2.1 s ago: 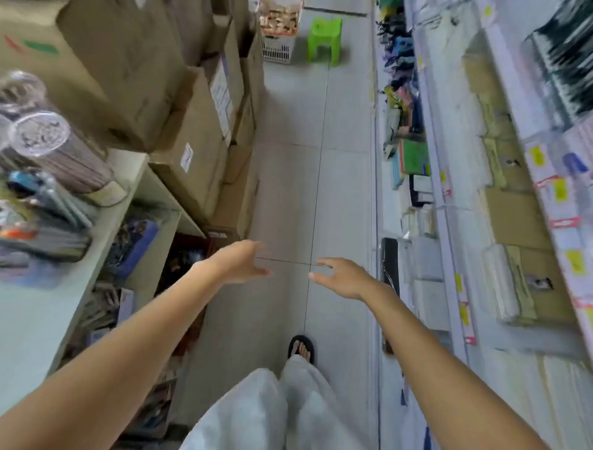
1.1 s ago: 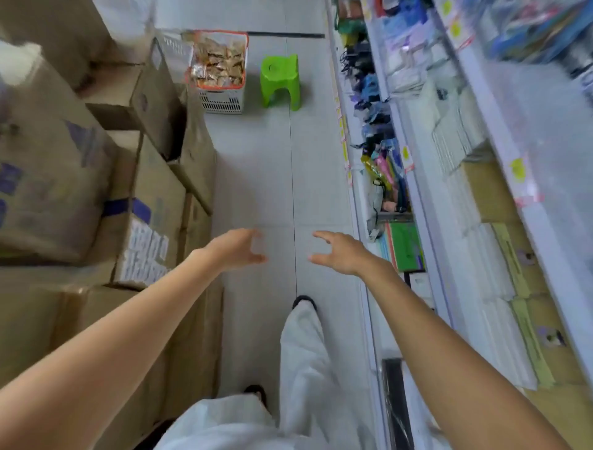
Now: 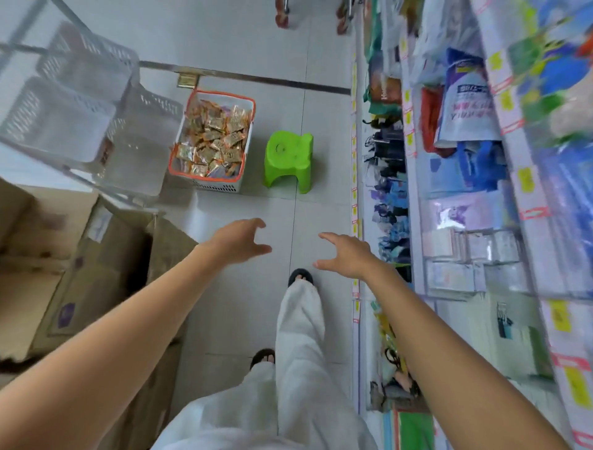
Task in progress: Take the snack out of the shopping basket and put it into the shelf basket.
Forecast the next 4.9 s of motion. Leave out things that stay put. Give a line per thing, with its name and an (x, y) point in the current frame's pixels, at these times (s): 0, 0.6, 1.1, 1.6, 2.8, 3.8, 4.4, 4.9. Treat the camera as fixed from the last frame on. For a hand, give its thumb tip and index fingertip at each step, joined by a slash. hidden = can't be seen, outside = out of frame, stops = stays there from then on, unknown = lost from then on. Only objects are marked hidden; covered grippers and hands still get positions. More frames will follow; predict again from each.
left hand: (269, 249)/(261, 225) (270, 120)/(258, 110) (266, 58)/(255, 55) (230, 65)/(216, 68) (205, 136)/(192, 133) (203, 132)/(190, 135) (195, 134)/(197, 135) (204, 129)/(193, 133)
right hand: (314, 263)/(321, 233) (304, 130)/(307, 114) (292, 65)/(289, 56) (252, 57)/(243, 52) (209, 119)/(196, 117) (222, 129)/(205, 130) (203, 115)/(198, 115) (204, 120)/(196, 118)

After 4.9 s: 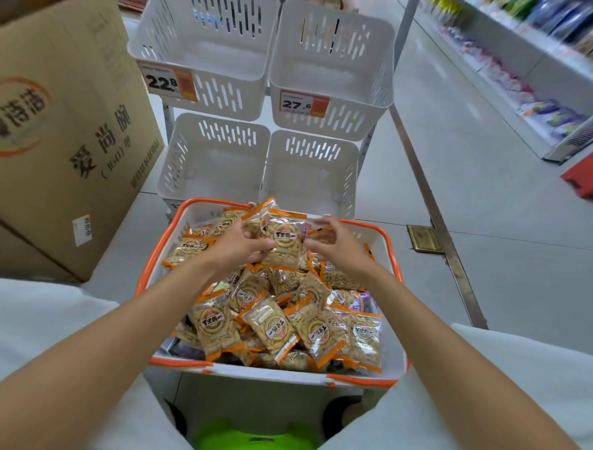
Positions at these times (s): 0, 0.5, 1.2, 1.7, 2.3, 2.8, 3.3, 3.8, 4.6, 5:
bunch of orange-edged snack packets: (282, 238) (269, 245) (268, 164) (246, 123) (204, 17) (161, 68) (159, 56) stops
bunch of orange-edged snack packets: hidden hidden hidden hidden hidden hidden hidden (260, 229) (287, 225) (273, 230)
left hand: (275, 246)/(268, 227) (264, 247)/(260, 235) (269, 165)/(266, 160) (251, 151)/(249, 121) (188, 68)/(145, 10) (181, 80)/(135, 23) (188, 77)/(161, 24) (236, 207)/(230, 188) (288, 236)/(288, 230) (269, 230)/(265, 227)
right hand: (302, 245)/(308, 229) (320, 274)/(321, 255) (282, 155)/(270, 165) (248, 125)/(263, 100) (203, 29)/(208, 12) (170, 75)/(170, 76) (188, 48)/(190, 33) (280, 248)/(280, 236) (297, 222)/(297, 217) (349, 275)/(349, 274)

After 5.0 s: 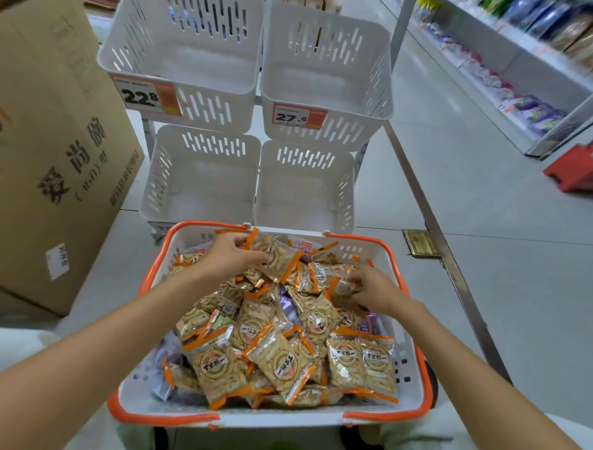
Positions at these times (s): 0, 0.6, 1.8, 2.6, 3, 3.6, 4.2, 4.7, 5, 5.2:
bunch of orange-edged snack packets: (274, 256) (270, 239) (265, 225) (181, 15) (165, 41) (145, 68) (144, 60) stops
bunch of orange-edged snack packets: hidden hidden hidden hidden hidden hidden (217, 241) (243, 232) (179, 231) (165, 229)
left hand: (270, 258)/(266, 254) (274, 233)/(273, 235) (261, 233)/(260, 222) (201, 60)/(177, 17) (157, 70)/(105, 24) (152, 85)/(110, 32) (219, 178)/(207, 147) (240, 246)/(238, 199) (187, 245)/(182, 231) (180, 244)/(170, 218)
right hand: (355, 297)/(356, 296) (275, 258)/(287, 228) (300, 220)/(295, 220) (182, 27)/outside (163, 61)/(167, 43) (144, 76)/(146, 63) (256, 197)/(250, 177) (257, 235)/(252, 231) (242, 256)/(217, 233) (237, 238)/(226, 241)

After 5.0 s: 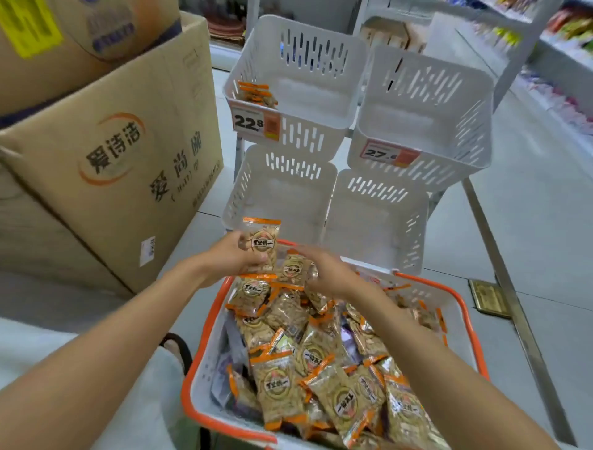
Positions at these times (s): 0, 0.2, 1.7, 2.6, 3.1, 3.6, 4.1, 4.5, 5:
bunch of orange-edged snack packets: (260, 246) (250, 242) (293, 110) (264, 88) (266, 81) stops
bunch of orange-edged snack packets: hidden hidden hidden hidden hidden hidden (342, 278) (318, 288) (326, 278)
left hand: (268, 261)/(263, 246) (262, 260)/(255, 234) (297, 139)/(288, 89) (260, 97)/(257, 72) (258, 94)/(238, 56) (321, 232)/(314, 213) (353, 300)/(349, 274) (345, 288)/(322, 273) (334, 285)/(313, 260)
right hand: (312, 280)/(291, 253) (310, 262)/(299, 263) (291, 123)/(287, 101) (257, 80)/(267, 71) (267, 87)/(280, 69) (351, 263)/(352, 249) (351, 266)/(349, 258) (390, 307)/(393, 295) (358, 323)/(368, 320)

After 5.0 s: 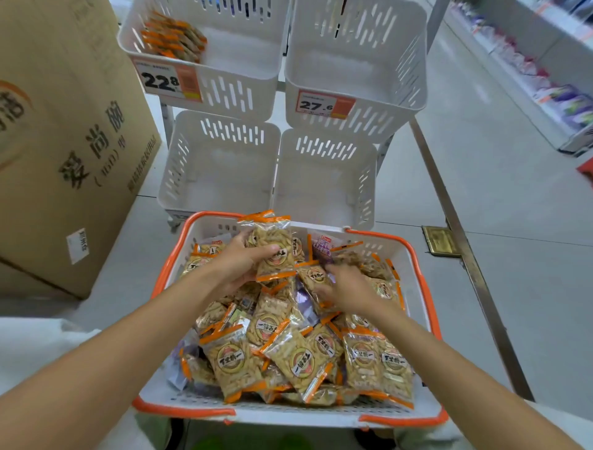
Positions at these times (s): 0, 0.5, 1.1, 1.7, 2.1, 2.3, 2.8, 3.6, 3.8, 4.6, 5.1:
bunch of orange-edged snack packets: (271, 245) (263, 237) (253, 221) (271, 196) (232, 64) outside (184, 12) (180, 6) stops
bunch of orange-edged snack packets: hidden hidden hidden hidden hidden hidden hidden hidden hidden (242, 243) (224, 241)
left hand: (280, 252)/(259, 229) (260, 227)/(275, 228) (265, 225)/(267, 217) (288, 228)/(287, 206) (238, 111)/(226, 74) (214, 35)/outside (178, 39)/outside (204, 106)/(198, 86) (217, 193)/(211, 175) (243, 244)/(244, 235) (241, 250)/(239, 234)
right hand: (313, 285)/(323, 280) (311, 233)/(312, 223) (299, 233)/(288, 210) (279, 208)/(289, 175) (231, 95)/(225, 53) (210, 20)/outside (179, 23)/(195, 8) (233, 91)/(225, 77) (245, 223)/(243, 211) (253, 228)/(255, 210) (270, 242)/(265, 236)

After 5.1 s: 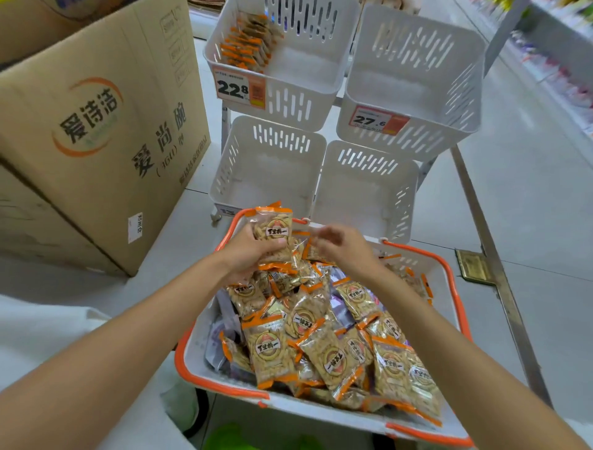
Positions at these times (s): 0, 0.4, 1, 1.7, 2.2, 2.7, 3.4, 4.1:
bunch of orange-edged snack packets: (272, 237) (262, 235) (292, 211) (293, 13) (267, 84) (268, 73) hidden hidden
orange-edged snack packet: (246, 292) (246, 292) (246, 292) (246, 292) hidden hidden (245, 268) (249, 270)
left hand: (287, 247)/(287, 232) (278, 241)/(270, 221) (303, 218)/(304, 216) (295, 55)/(288, 5) (255, 97)/(238, 39) (270, 83)/(260, 43) (236, 226)/(228, 213) (238, 238)/(227, 212)
right hand: (315, 242)/(310, 237) (329, 248)/(339, 235) (296, 220)/(304, 217) (292, 33)/(296, 15) (271, 85)/(268, 82) (285, 66)/(285, 53) (227, 279)/(242, 238) (251, 269)/(253, 268)

